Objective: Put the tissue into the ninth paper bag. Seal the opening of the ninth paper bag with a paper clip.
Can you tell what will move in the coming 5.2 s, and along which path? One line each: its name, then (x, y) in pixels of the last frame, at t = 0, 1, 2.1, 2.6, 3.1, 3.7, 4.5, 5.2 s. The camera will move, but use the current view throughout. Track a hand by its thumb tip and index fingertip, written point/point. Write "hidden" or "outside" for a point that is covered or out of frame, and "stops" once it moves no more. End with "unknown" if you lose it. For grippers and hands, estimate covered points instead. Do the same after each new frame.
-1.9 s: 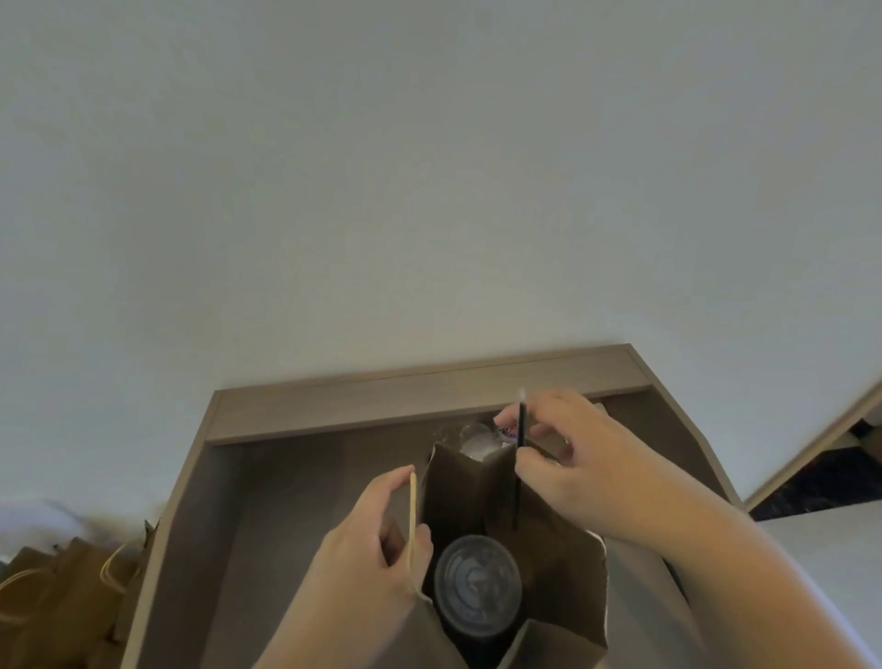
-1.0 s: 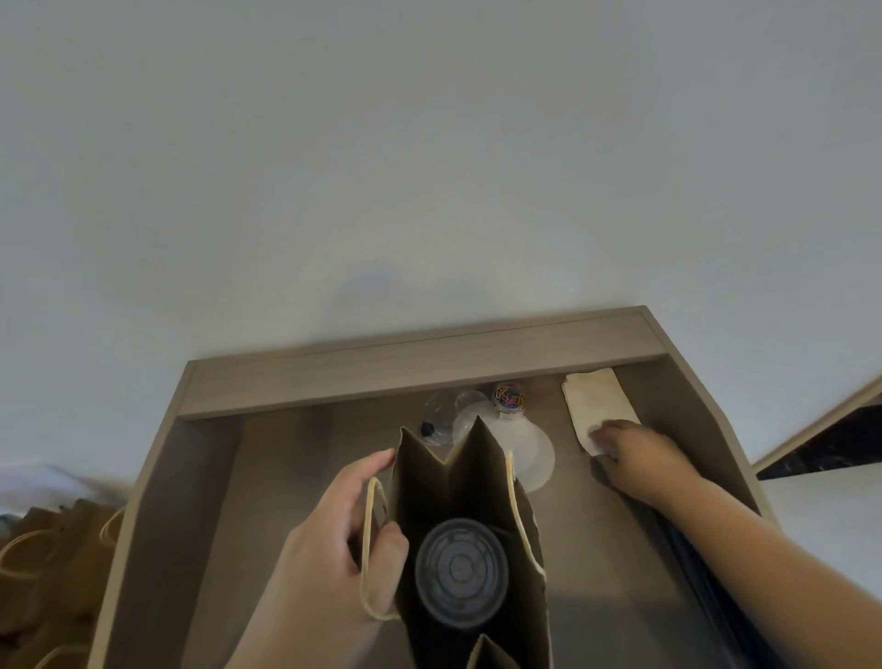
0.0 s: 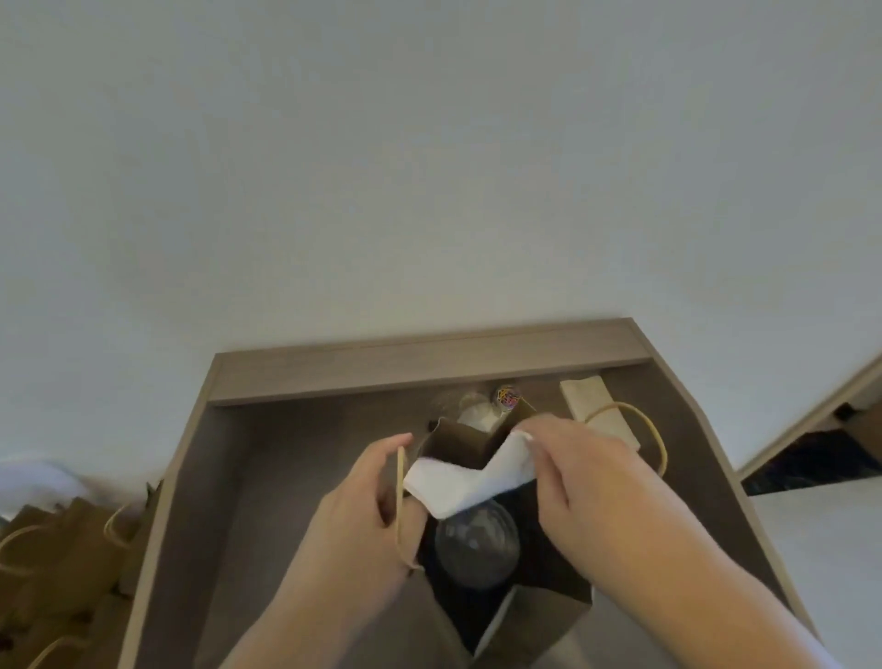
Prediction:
brown paper bag with handles: (499, 545) (517, 541) (507, 508) (479, 534) (496, 537) (477, 549) (478, 564) (491, 549)
white tissue: (469, 480) (494, 520) stops
left hand: (434, 494)/(423, 443) (435, 423)/(450, 399) (472, 575)/(395, 427) unknown
right hand: (516, 462)/(498, 436) (543, 634)/(510, 589) (539, 412)/(527, 398) (567, 533)/(545, 527) (540, 590)/(559, 588) (541, 568)/(534, 539) (530, 491)/(511, 503) (525, 407)/(520, 401)

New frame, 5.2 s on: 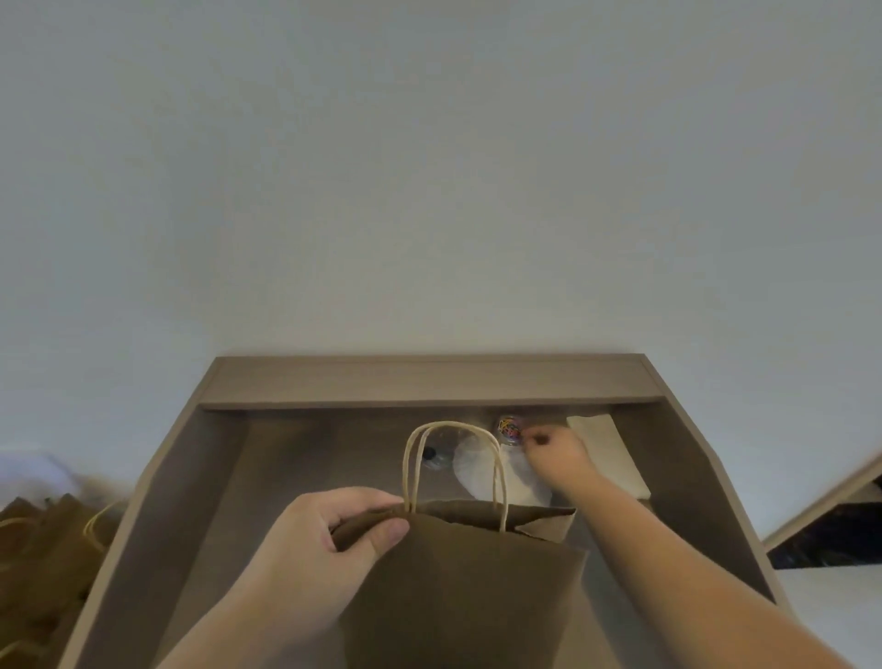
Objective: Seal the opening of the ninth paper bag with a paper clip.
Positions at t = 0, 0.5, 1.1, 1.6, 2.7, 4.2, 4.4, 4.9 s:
brown paper bag with handles: (462, 586) (462, 588) (461, 584) (460, 583) (447, 604) (456, 631) stops
left hand: (403, 520)/(421, 511) (400, 543)/(412, 526) (398, 536)/(409, 519) (396, 534)/(407, 517) (440, 448)/(435, 459) (463, 541)/(451, 539) (463, 542)/(456, 540) (444, 544)/(455, 532)
right hand: (523, 439)/(519, 433) (515, 427)/(514, 442) (515, 428)/(518, 440) (520, 416)/(522, 432) (444, 459)/(448, 463) (439, 534)/(458, 549) stops

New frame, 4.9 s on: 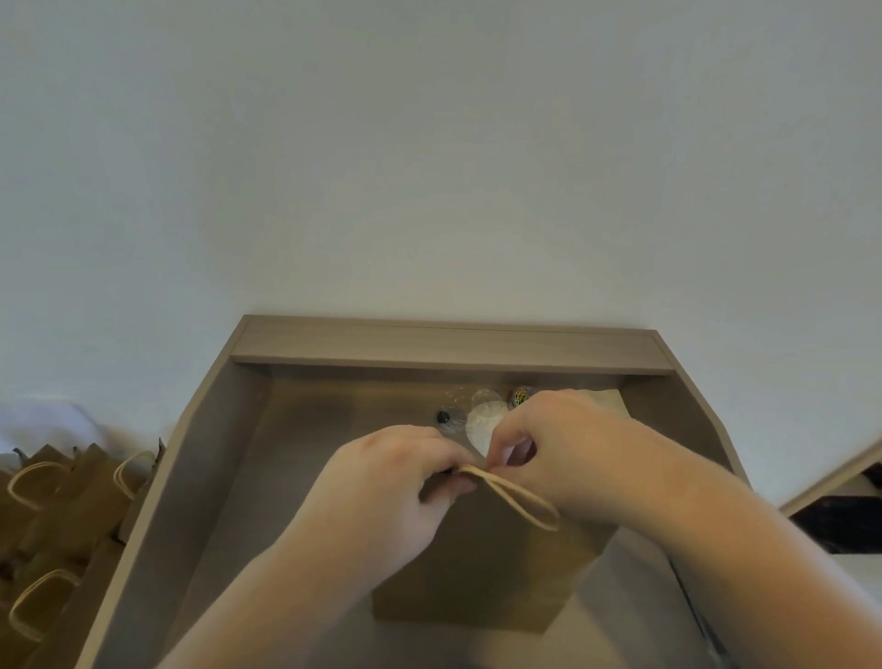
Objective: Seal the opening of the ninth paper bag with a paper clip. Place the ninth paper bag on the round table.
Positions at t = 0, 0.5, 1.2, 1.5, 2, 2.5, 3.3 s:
brown paper bag with handles: (485, 555) (463, 532) (435, 622) hidden outside outside outside
pink paper clip: hidden (480, 469) (406, 544) hidden outside hidden hidden
left hand: (475, 473)/(485, 465) (418, 465)/(422, 442) (296, 565)/(300, 548) unknown
right hand: (471, 462)/(491, 481) (541, 495)/(526, 490) (542, 521)/(502, 499) outside outside outside outside

